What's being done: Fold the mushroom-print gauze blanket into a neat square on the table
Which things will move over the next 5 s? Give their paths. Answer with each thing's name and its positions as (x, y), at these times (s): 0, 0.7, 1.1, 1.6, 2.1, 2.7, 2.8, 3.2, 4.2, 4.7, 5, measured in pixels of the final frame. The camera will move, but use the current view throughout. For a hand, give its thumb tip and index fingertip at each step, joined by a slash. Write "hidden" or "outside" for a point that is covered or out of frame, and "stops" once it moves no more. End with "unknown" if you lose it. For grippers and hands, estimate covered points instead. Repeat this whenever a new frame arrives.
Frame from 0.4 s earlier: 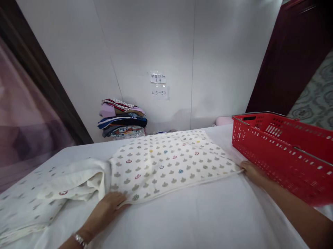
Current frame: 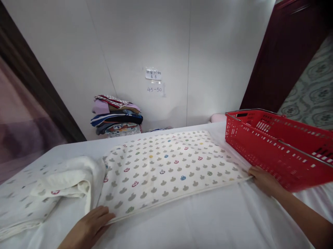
mushroom-print gauze blanket: (148, 173) (162, 174) (155, 177) (150, 180) (149, 179) (143, 181) (144, 180) (127, 182) (109, 185) (104, 187) (104, 191)
left hand: (111, 221)/(116, 218) (117, 237)/(122, 233) (115, 236)/(122, 230) (99, 240)/(102, 240) outside/(78, 236) (74, 209)/(65, 206) (72, 209)/(68, 205) (48, 216)/(61, 204) outside outside outside
right hand: (256, 179)/(251, 180) (205, 208)/(199, 201) (158, 227)/(151, 219) (129, 237)/(127, 242) (129, 243)/outside outside (108, 238)/(107, 237) (92, 187)/(96, 186) outside outside outside

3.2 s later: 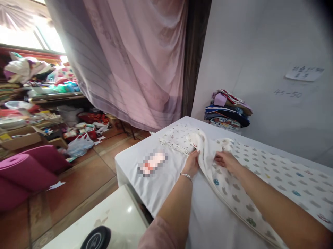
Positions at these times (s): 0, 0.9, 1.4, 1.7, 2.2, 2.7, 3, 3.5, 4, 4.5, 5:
mushroom-print gauze blanket: (252, 173) (244, 163) (242, 163) (242, 166) (261, 184) (257, 174) (251, 188) (277, 201) (274, 196) (270, 192) (266, 192)
left hand: (202, 152)/(203, 150) (181, 143)/(180, 142) (179, 140)/(180, 143) (177, 142)/(177, 147) (213, 200)/(219, 201) (217, 208)/(221, 208) (217, 205)/(222, 205) (219, 209)/(229, 210) (220, 209)/(232, 210) (189, 173)/(189, 175) (167, 163)/(167, 160)
right hand: (215, 153)/(216, 153) (187, 152)/(183, 150) (182, 152)/(179, 145) (184, 159)/(179, 153) (223, 144)/(219, 142) (196, 154)/(193, 151) (205, 137)/(200, 137) (257, 170)/(249, 161) (247, 159)/(240, 152) (265, 157)/(256, 154) (267, 168)/(256, 161)

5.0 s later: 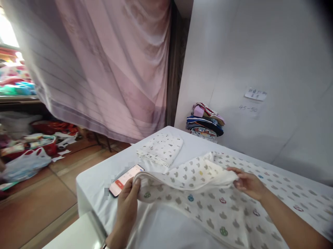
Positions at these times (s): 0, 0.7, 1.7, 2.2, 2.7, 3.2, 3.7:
mushroom-print gauze blanket: (234, 201) (231, 195) (185, 175) (216, 174) (226, 184) (238, 190) (233, 187)
left hand: (140, 180)/(142, 177) (132, 170)/(133, 169) (134, 168)/(131, 166) (130, 168)/(126, 165) (129, 168)/(127, 163) (133, 163)/(134, 159) (130, 170)/(132, 166)
right hand: (236, 175)/(228, 170) (228, 132)/(225, 129) (169, 133)/(172, 128) (174, 208)/(169, 196) (219, 235)/(210, 224) (211, 219)/(198, 209) (199, 223)/(192, 222)

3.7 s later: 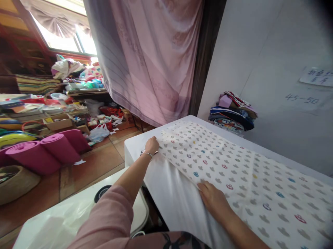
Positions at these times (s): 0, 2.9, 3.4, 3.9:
mushroom-print gauze blanket: (245, 173) (233, 173) (236, 174) (239, 171)
left hand: (155, 142)/(157, 140) (182, 125)/(182, 124) (183, 125)/(181, 124) (171, 131)/(170, 128)

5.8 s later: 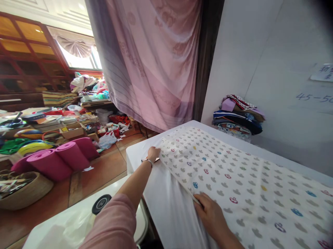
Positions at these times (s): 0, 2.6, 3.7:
mushroom-print gauze blanket: (247, 183) (284, 207) outside
right hand: (196, 202)/(192, 199) (293, 218)/(281, 209) unknown

